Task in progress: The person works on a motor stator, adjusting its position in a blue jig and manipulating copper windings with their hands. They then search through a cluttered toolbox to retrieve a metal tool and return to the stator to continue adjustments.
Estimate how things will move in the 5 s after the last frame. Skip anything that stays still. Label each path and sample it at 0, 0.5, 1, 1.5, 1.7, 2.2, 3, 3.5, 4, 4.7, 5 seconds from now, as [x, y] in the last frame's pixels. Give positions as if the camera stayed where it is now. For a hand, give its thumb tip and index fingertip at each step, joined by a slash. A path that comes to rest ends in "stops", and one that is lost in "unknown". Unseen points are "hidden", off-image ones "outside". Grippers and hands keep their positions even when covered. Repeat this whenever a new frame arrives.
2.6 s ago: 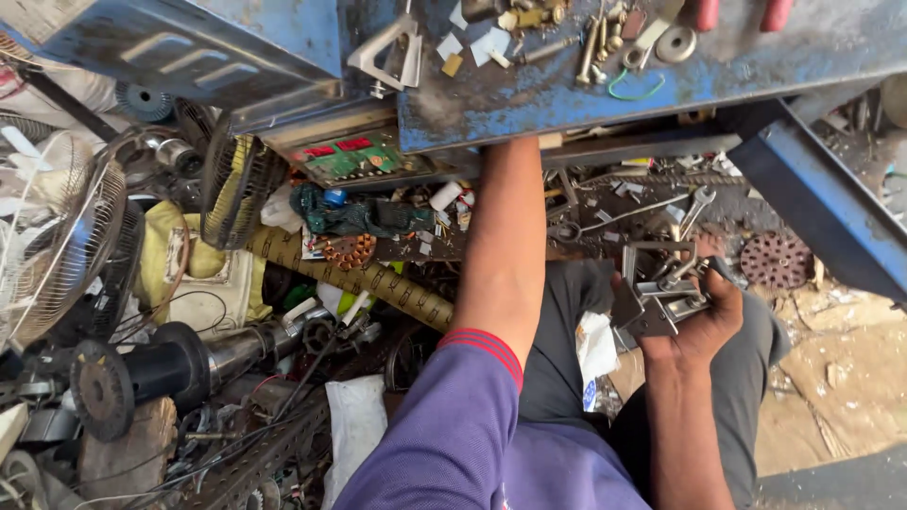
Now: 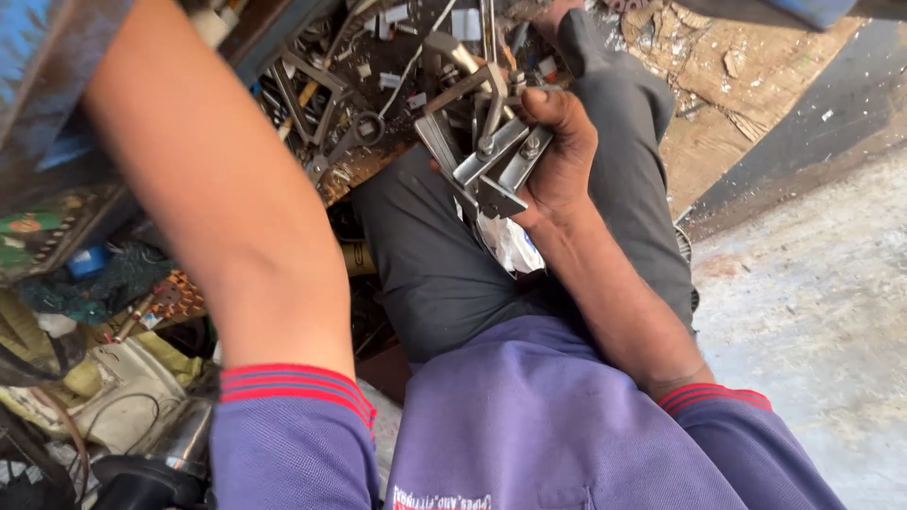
bunch of metal brackets: [485, 135] [506, 139] [508, 138] [504, 135] [508, 142] [483, 135] [438, 87] hidden hidden hidden hidden
triangular metal guide bracket: hidden hidden hidden hidden [361, 91] [426, 189] [328, 235] [279, 168] [295, 182] [378, 153] [404, 156]
right hand: [544, 94]/[480, 78] [563, 109]/[498, 89] [567, 102]/[508, 89] [562, 101]/[517, 99] [566, 102]/[553, 132] [516, 93]/[502, 125] [502, 28]/[445, 15] outside outside [372, 137]/[386, 126] [415, 121]/[417, 109]

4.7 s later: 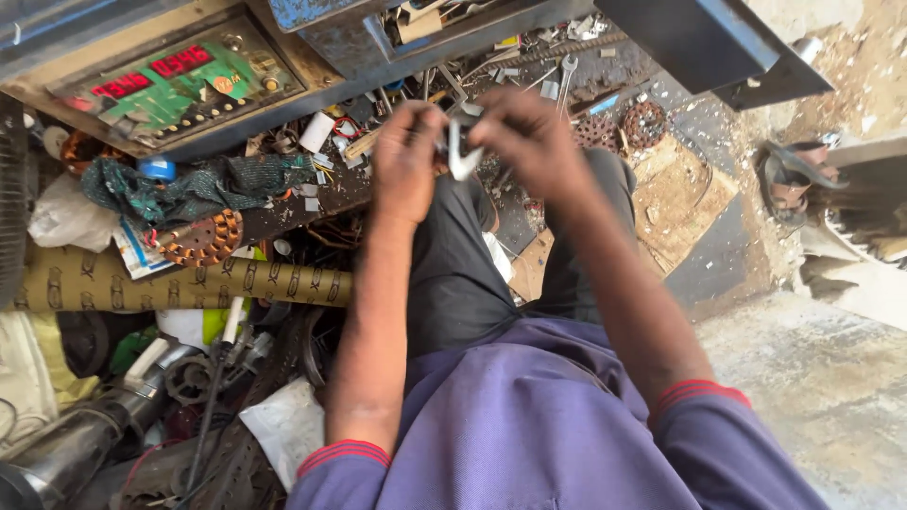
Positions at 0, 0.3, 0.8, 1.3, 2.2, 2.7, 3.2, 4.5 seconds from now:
triangular metal guide bracket: [459, 149] [451, 171] [402, 163] [431, 164] [436, 158] [409, 216] [321, 136] [323, 105]
left hand: [429, 103]/[440, 112] [439, 155]/[441, 152] [374, 161]/[376, 162] [408, 161]/[411, 160] [417, 186]/[408, 172] [397, 221]/[390, 204] [295, 141]/[298, 133] [326, 124]/[327, 108]
right hand: [469, 131]/[475, 130] [468, 148]/[467, 143] [506, 88]/[490, 77] unknown

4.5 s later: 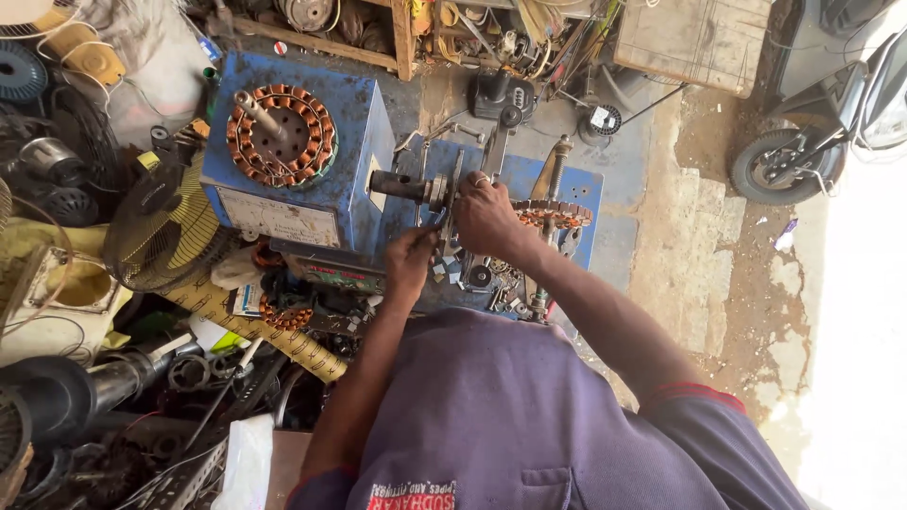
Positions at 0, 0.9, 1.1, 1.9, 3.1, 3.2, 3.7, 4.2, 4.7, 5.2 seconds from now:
triangular metal guide bracket: [442, 227] [470, 266] [495, 238] [475, 159] [474, 196] [474, 196] [477, 209] [483, 221] stops
copper-wound stator on shaft: [550, 214] [550, 214] [550, 214] [550, 214] [550, 214] [550, 214] [550, 214] [564, 232] [564, 223] [569, 219]
left hand: [433, 237]/[438, 229] [456, 277]/[452, 258] [483, 249]/[481, 229] [467, 149]/[465, 143] [470, 178]/[467, 173] [467, 180]/[461, 179] [458, 188]/[468, 180] [467, 206]/[479, 206] [472, 210]/[484, 204] [476, 214]/[485, 203]
right hand: [462, 220]/[466, 217] [478, 288]/[468, 247] [499, 252]/[498, 232] [475, 240]/[475, 230] [474, 240]/[477, 205] [476, 243]/[473, 211] [468, 235]/[479, 205] [622, 233]/[592, 231] [615, 221]/[582, 216] [556, 241]/[569, 234]

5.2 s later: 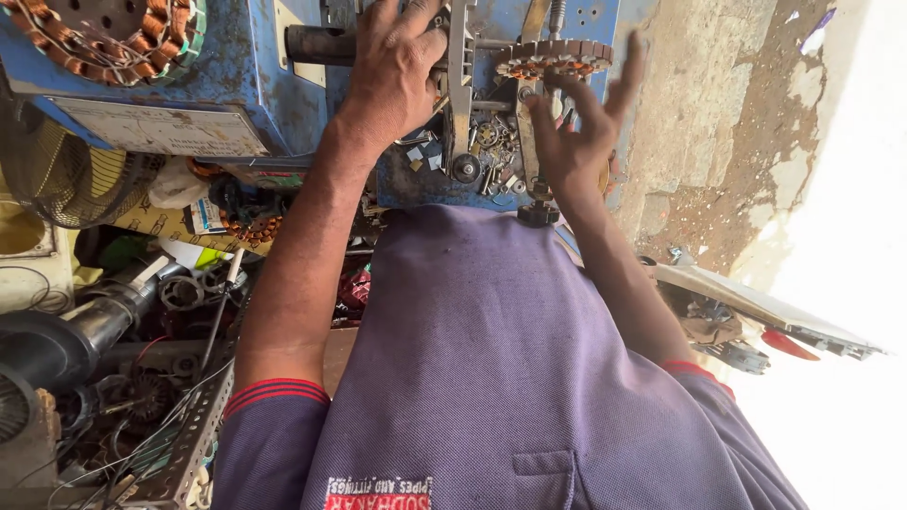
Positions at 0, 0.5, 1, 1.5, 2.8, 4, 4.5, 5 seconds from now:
triangular metal guide bracket: [441, 88] [439, 97] [437, 96] [439, 104] [444, 59] hidden hidden [383, 86]
copper-wound stator on shaft: [553, 60] [551, 67] [534, 62] [523, 67] [520, 50] stops
left hand: [424, 70]/[434, 53] [422, 70]/[434, 55] [413, 62]/[435, 48] [415, 62]/[437, 52] [441, 81]/[433, 61] [439, 207]/[440, 208] [475, 199]/[472, 192] [450, 260]/[446, 253]
right hand: [535, 96]/[554, 84] [619, 66]/[578, 64] [598, 56]/[548, 48] [585, 63]/[540, 54] [459, 115]/[458, 64] unknown

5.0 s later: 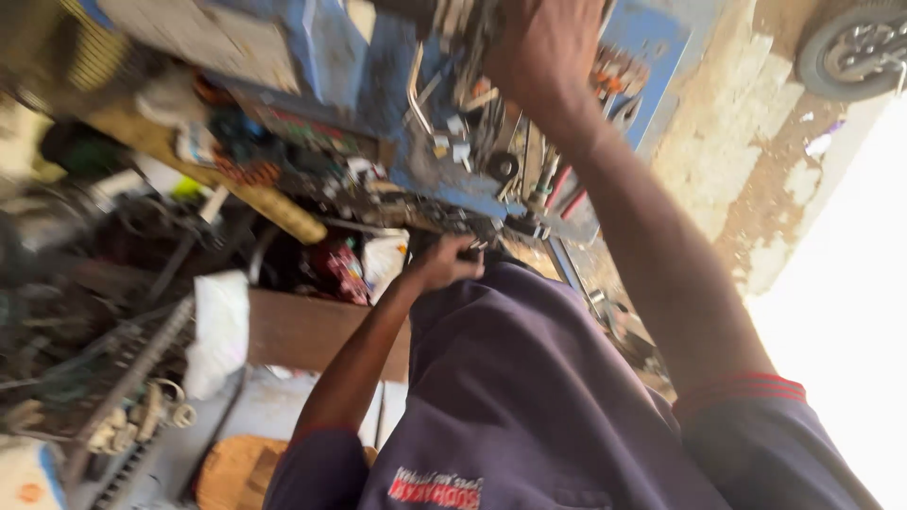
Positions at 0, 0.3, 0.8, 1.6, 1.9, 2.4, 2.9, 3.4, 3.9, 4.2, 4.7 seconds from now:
triangular metal guide bracket: [476, 78] [489, 46] [511, 34] [502, 52] [511, 47] [516, 37] [511, 23] [518, 5] [517, 17] [507, 24] [495, 38]
small metal wrench: [473, 251] [419, 68] outside outside outside outside outside [493, 93] [489, 47] [486, 16] [469, 51]
left hand: [481, 267]/[478, 258] [450, 79]/[451, 82] outside outside outside outside outside [515, 83]/[512, 71] [518, 91]/[517, 70] [507, 35]/[502, 36] [483, 68]/[487, 63]
right hand: [506, 25]/[506, 22] [522, 52]/[513, 47] [534, 53]/[528, 37] [529, 56]/[525, 39] [547, 49]/[542, 26] [554, 49]/[548, 39] [545, 38]/[548, 14] [549, 39]/[548, 32] [550, 32]/[546, 28] [539, 40]/[539, 33] [513, 50]/[518, 21]

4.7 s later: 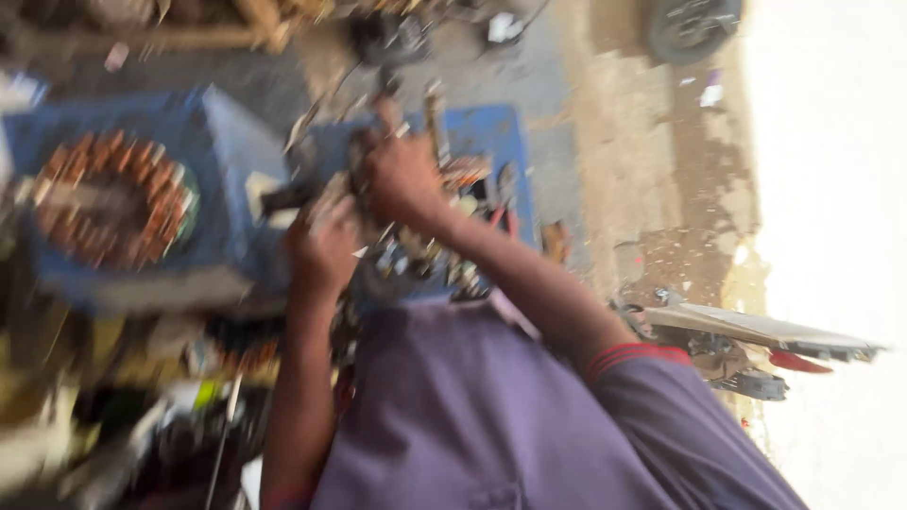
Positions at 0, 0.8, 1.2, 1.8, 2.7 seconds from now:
triangular metal guide bracket: [356, 172] [351, 192] [352, 166] [348, 182] [340, 180]
small metal wrench: [326, 203] [348, 255] [344, 197] [332, 286] hidden
left hand: [342, 208]/[344, 203] [351, 247]/[344, 232] [350, 206]/[341, 203] [336, 284]/[329, 287] [350, 250]/[346, 255]
right hand: [365, 180]/[358, 160] [364, 182]/[355, 182] [362, 175]/[353, 174] [463, 94]/[444, 70] [447, 117]/[418, 108]

